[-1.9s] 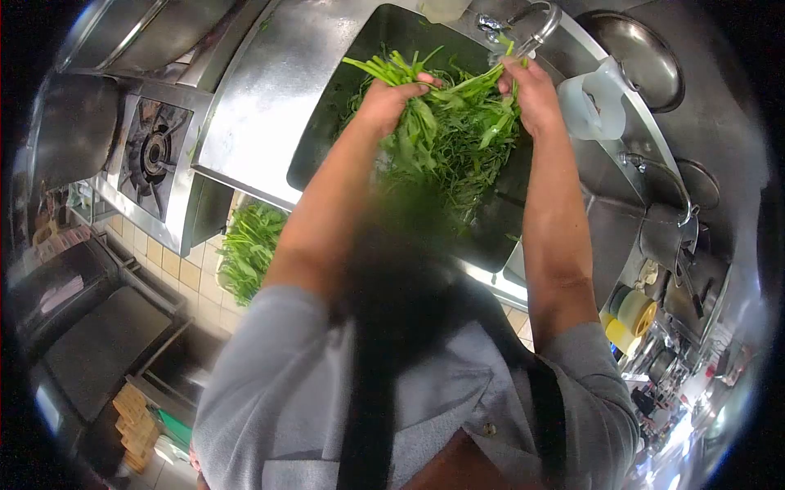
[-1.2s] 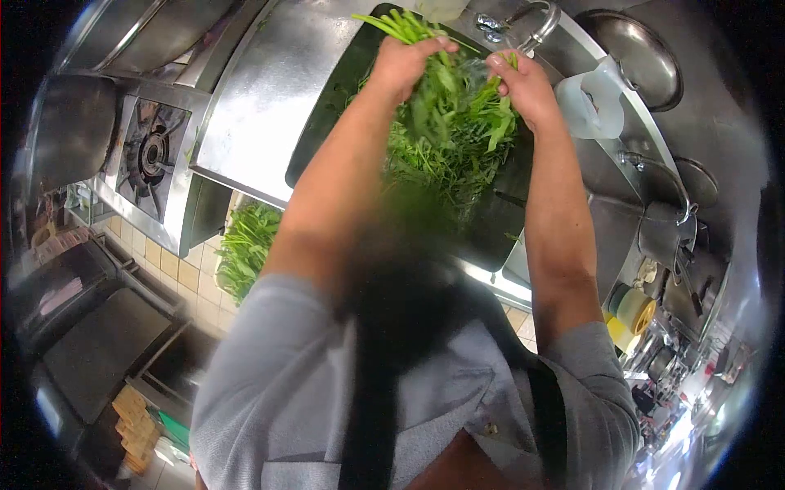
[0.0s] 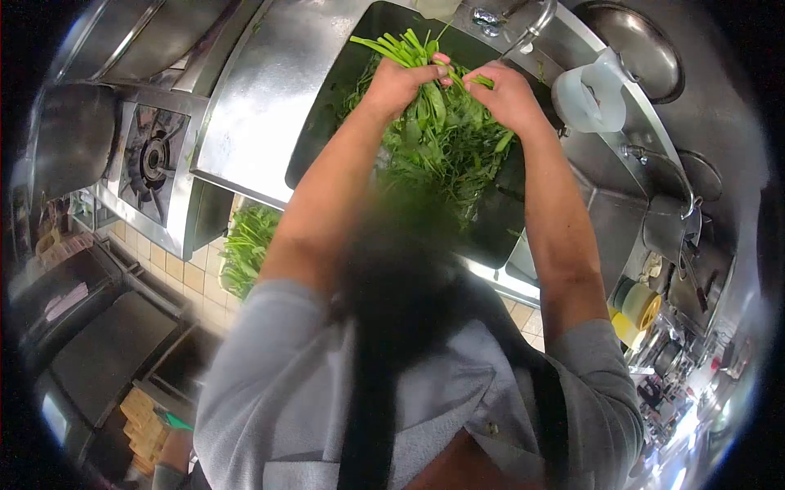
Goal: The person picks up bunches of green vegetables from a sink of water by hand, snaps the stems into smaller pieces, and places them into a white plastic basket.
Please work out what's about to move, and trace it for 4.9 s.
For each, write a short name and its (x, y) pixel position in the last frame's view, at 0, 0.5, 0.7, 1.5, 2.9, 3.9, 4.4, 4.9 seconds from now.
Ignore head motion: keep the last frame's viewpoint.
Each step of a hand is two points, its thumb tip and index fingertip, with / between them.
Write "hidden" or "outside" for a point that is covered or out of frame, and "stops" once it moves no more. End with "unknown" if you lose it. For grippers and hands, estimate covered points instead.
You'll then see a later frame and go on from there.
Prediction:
bunch of long-stemmed leafy greens: (420, 86) (405, 90) (386, 97) (405, 95) (423, 72) (400, 87) (411, 88) (418, 76)
handful of short snapped leafy greens: (493, 113) (498, 109) (519, 103) (489, 99) (507, 107) (513, 88) (490, 112) (500, 113)
left hand: (444, 67)/(445, 59) (415, 63)/(412, 58) (399, 80)/(393, 65) (412, 77)/(413, 72) (447, 53)/(449, 47) (416, 59)/(417, 55) (429, 63)/(429, 56) (440, 52)/(438, 54)
right hand: (470, 83)/(469, 76) (507, 66)/(498, 67) (544, 58)/(534, 62) (497, 54)/(492, 52) (481, 72)/(481, 67) (553, 50)/(546, 49) (469, 77)/(469, 69) (471, 80)/(469, 70)

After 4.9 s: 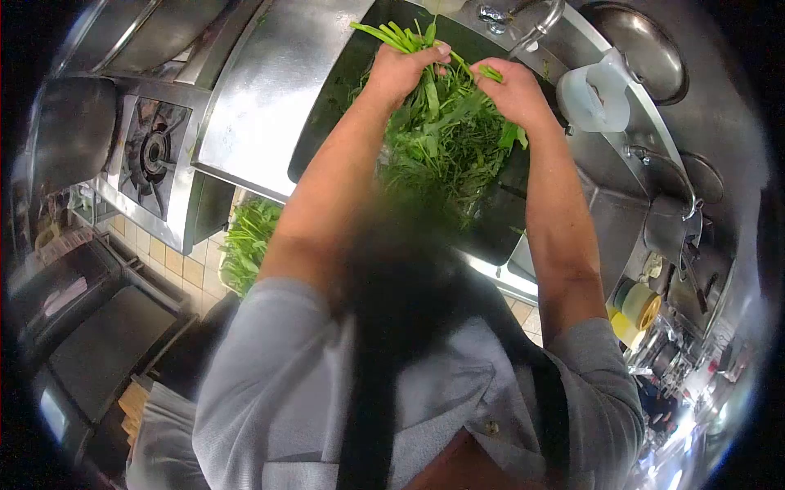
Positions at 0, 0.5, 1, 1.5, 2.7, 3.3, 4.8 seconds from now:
bunch of long-stemmed leafy greens: (424, 71) (421, 89) (441, 97) (441, 95) (444, 98) (408, 97) (440, 78)
handful of short snapped leafy greens: (505, 110) (499, 105) (482, 112) (490, 124) (490, 120) (507, 102) (492, 112)
left hand: (447, 48)/(445, 49) (440, 62)/(439, 60) (466, 97)/(465, 81) (455, 78)/(457, 70) (463, 90)/(457, 78) (414, 75)/(418, 75) (463, 62)/(459, 56)
right hand: (478, 77)/(475, 66) (516, 62)/(508, 62) (454, 78)/(460, 73) (464, 87)/(469, 82) (462, 72)/(468, 65) (513, 47)/(508, 48) (476, 69)/(479, 61)

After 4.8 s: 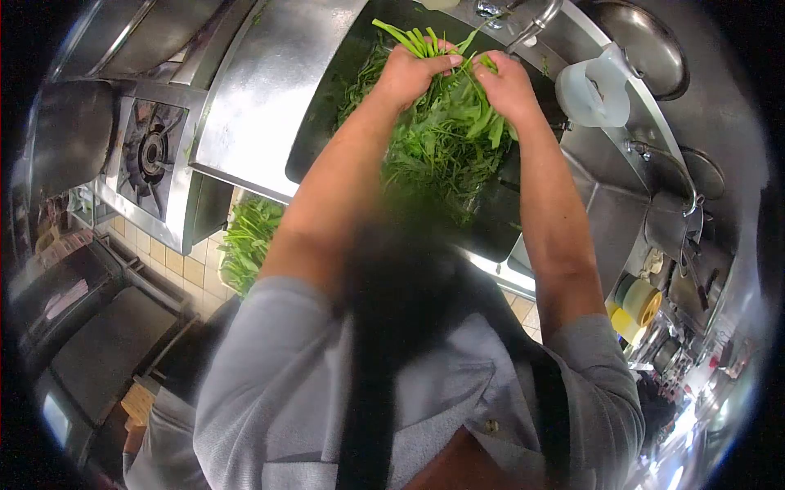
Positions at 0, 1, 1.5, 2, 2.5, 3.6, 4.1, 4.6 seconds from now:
bunch of long-stemmed leafy greens: (437, 73) (292, 104) (306, 88) (454, 62) (439, 70) (466, 50) (450, 54) (437, 74)
handful of short snapped leafy greens: (491, 108) (444, 161) (478, 105) (501, 118) (503, 120) (514, 97) (501, 103) (496, 115)
left hand: (460, 58)/(456, 51) (294, 68)/(293, 70) (320, 62)/(314, 60) (480, 65)/(475, 62) (466, 54)/(462, 52) (493, 51)/(493, 31) (481, 46)/(475, 41) (458, 72)/(454, 57)
right hand: (474, 64)/(477, 56) (452, 124)/(455, 129) (473, 69)/(477, 63) (489, 75)/(491, 67) (521, 63)/(513, 59) (500, 36)/(498, 34) (492, 58)/(489, 56) (468, 55)/(470, 51)

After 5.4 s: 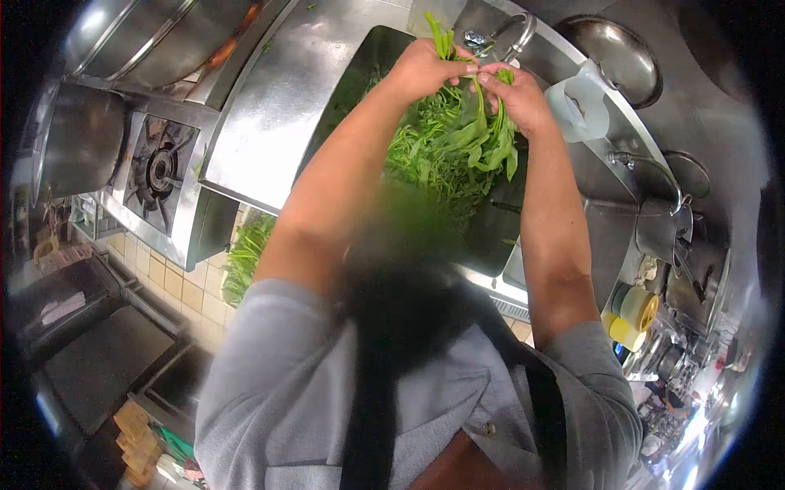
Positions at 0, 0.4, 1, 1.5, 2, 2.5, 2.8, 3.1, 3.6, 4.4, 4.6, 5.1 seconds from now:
bunch of long-stemmed leafy greens: (454, 71) (444, 82) (443, 101) (381, 102) (446, 73) (440, 78) (430, 83) (452, 94) (435, 73) (442, 77) (441, 79) (446, 85)
handful of short snapped leafy greens: (498, 125) (490, 131) (479, 135) (506, 123) (495, 123) (494, 128) (484, 126) (482, 130) (499, 131) (485, 144) (483, 141) (479, 148)
left hand: (474, 67)/(472, 63) (472, 76)/(461, 75) (468, 107)/(461, 102) (399, 84)/(405, 86) (475, 74)/(473, 68) (462, 74)/(457, 70) (454, 72)/(449, 71) (469, 96)/(469, 92) (457, 73)/(456, 71) (463, 82)/(461, 80) (461, 82)/(460, 80) (454, 67)/(464, 67)
right hand: (482, 74)/(480, 72) (471, 85)/(473, 78) (451, 82)/(454, 76) (510, 66)/(506, 63) (479, 76)/(478, 73) (475, 81)/(479, 78) (499, 75)/(492, 78) (470, 73)/(469, 73) (486, 77)/(487, 77) (465, 100)/(465, 98) (474, 93)/(472, 94) (459, 95)/(460, 93)

